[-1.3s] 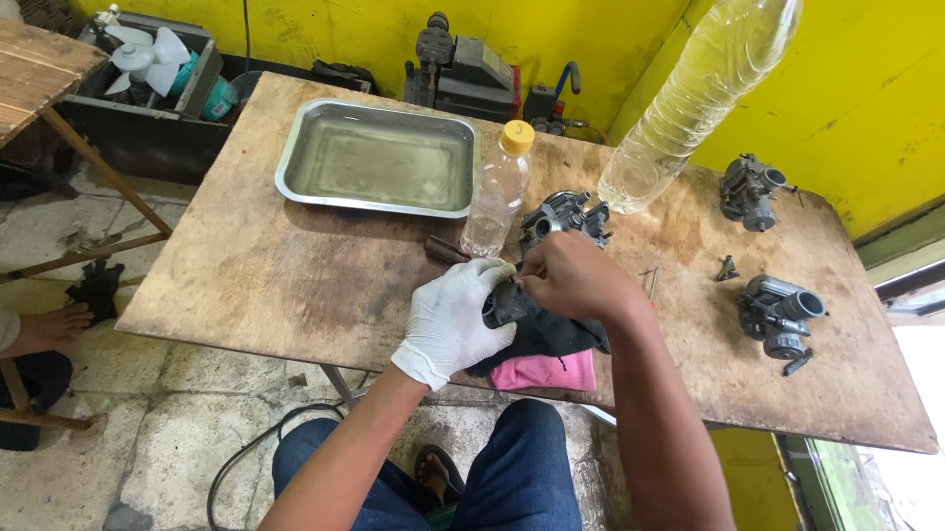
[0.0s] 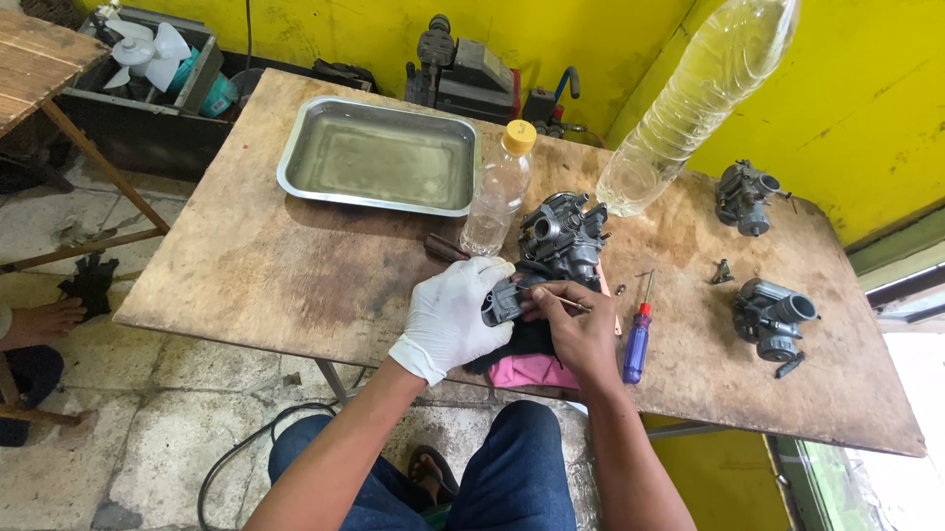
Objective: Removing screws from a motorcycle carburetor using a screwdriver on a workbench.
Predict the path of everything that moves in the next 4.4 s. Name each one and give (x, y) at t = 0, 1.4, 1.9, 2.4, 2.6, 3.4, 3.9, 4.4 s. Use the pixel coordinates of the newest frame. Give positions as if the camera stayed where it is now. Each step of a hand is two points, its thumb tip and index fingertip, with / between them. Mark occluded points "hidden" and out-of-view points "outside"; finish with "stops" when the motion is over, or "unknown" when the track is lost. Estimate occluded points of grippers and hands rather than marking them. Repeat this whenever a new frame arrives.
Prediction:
thin brass pick tool: (563, 299) hidden (564, 287) (559, 283) (557, 281) (548, 273) hidden hidden
right hand: (534, 292)/(525, 289) (535, 306)/(532, 308) (536, 287)/(530, 288) (526, 283)/(522, 286) (512, 295)/(508, 292) (536, 285)/(529, 289) (522, 302)/(520, 300) (540, 337)/(539, 336)

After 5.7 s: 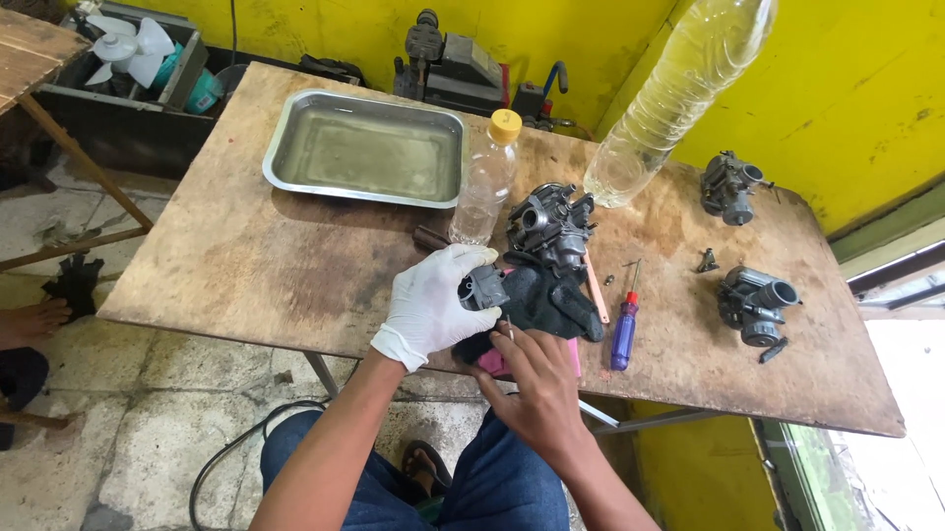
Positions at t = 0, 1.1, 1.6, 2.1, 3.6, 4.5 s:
thin brass pick tool: (509, 330) hidden hidden (530, 319) hidden (512, 297)
black rag: (543, 304) (541, 268) stops
pink cloth: (529, 357) (511, 351) (507, 352) stops
left hand: (496, 311)/(497, 255) (498, 323)/(497, 268) (496, 324)/(497, 272) (495, 325)/(495, 271) (499, 322)/(499, 268) (481, 333)/(494, 281)
right hand: (475, 370)/(494, 337) (510, 289)/(506, 288) (512, 293)/(508, 290) (528, 337)/(510, 326) (554, 334)/(534, 317) (522, 301)/(512, 296)

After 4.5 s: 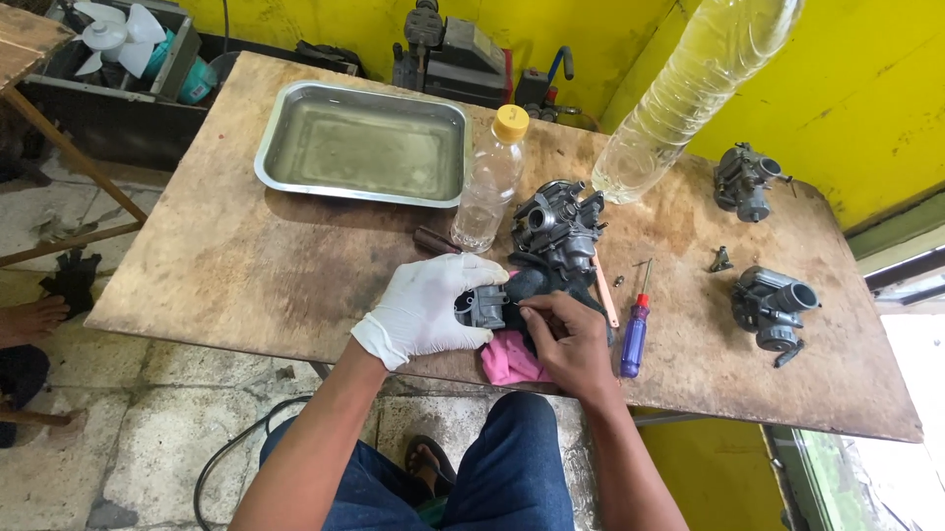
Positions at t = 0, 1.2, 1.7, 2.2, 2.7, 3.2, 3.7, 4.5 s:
thin brass pick tool: (517, 304) (523, 310) (520, 309) (515, 305) (516, 306) (518, 305) (550, 307) (562, 294)
right hand: (528, 308)/(517, 302) (522, 311)/(512, 306) (519, 311)/(510, 306) (520, 311)/(511, 305) (520, 315)/(510, 307) (522, 310)/(513, 301) (556, 319)/(557, 273) (534, 298)/(536, 289)

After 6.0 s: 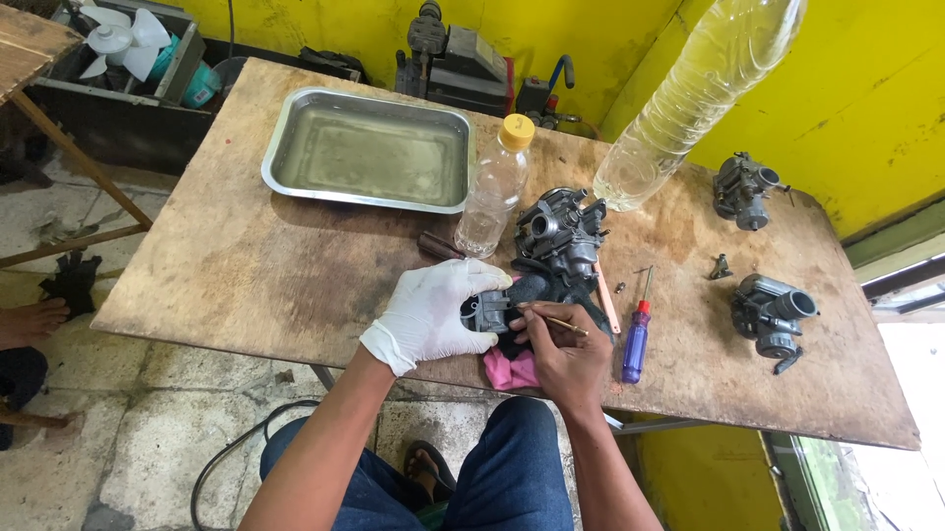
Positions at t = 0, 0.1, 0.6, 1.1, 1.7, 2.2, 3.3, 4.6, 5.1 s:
thin brass pick tool: (554, 320) (553, 320) (553, 320) (551, 323) (546, 327) (564, 310) (557, 306) stops

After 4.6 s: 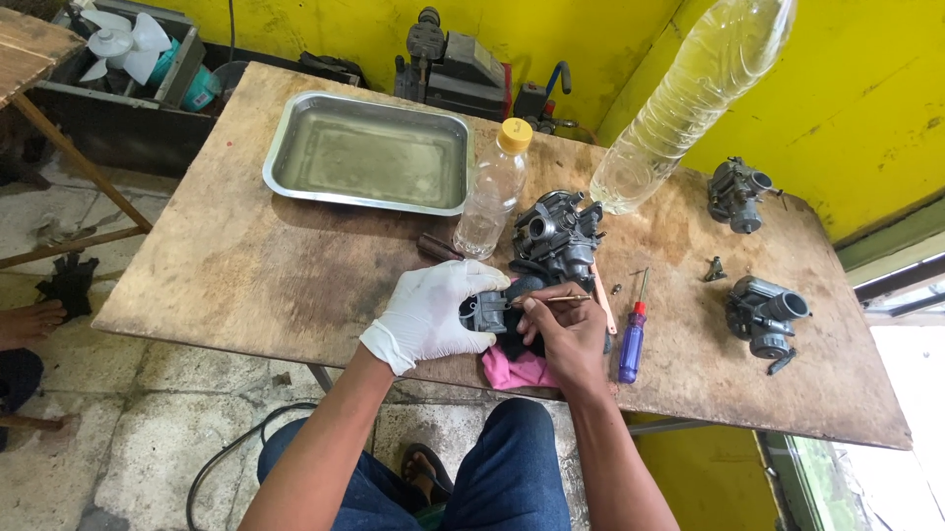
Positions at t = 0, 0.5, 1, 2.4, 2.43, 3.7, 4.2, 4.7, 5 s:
thin brass pick tool: (554, 299) (557, 300) (555, 301) (549, 317) (549, 317) (545, 322) (555, 311) stops
right hand: (526, 302)/(532, 296) (529, 302)/(533, 298) (526, 303)/(532, 298) (526, 313)/(530, 312) (525, 313)/(529, 312) (520, 315)/(523, 315) (526, 309)/(534, 308) stops

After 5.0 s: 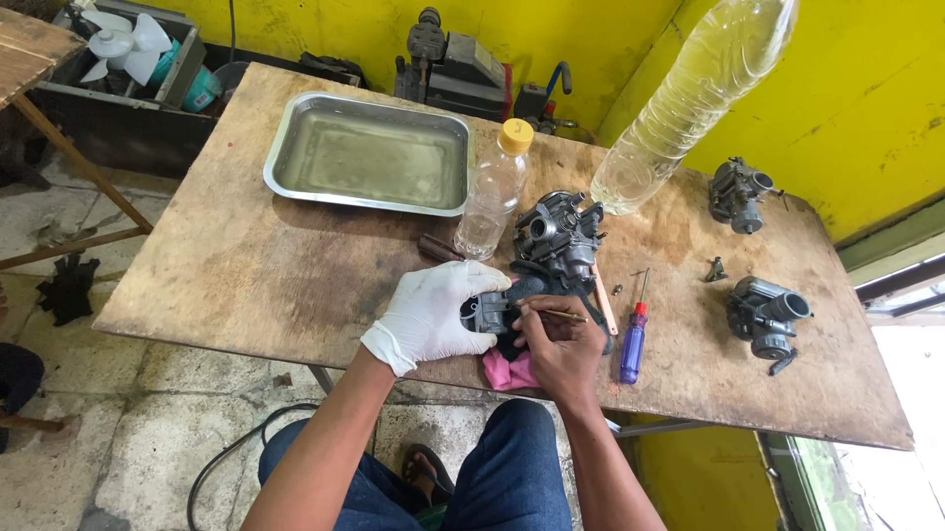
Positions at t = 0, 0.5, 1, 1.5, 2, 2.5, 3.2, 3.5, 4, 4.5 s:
thin brass pick tool: (552, 311) (552, 312) (549, 311) (548, 314) (551, 326) (549, 321) (551, 310) (536, 320) (539, 288) (559, 318)
right hand: (524, 308)/(532, 309) (525, 306)/(531, 307) (523, 308)/(528, 308) (522, 309)/(524, 308) (526, 310)/(522, 309) (524, 311)/(518, 309) (519, 312)/(512, 311) (515, 307)/(507, 310) (510, 305)/(513, 315) (531, 311)/(526, 305)

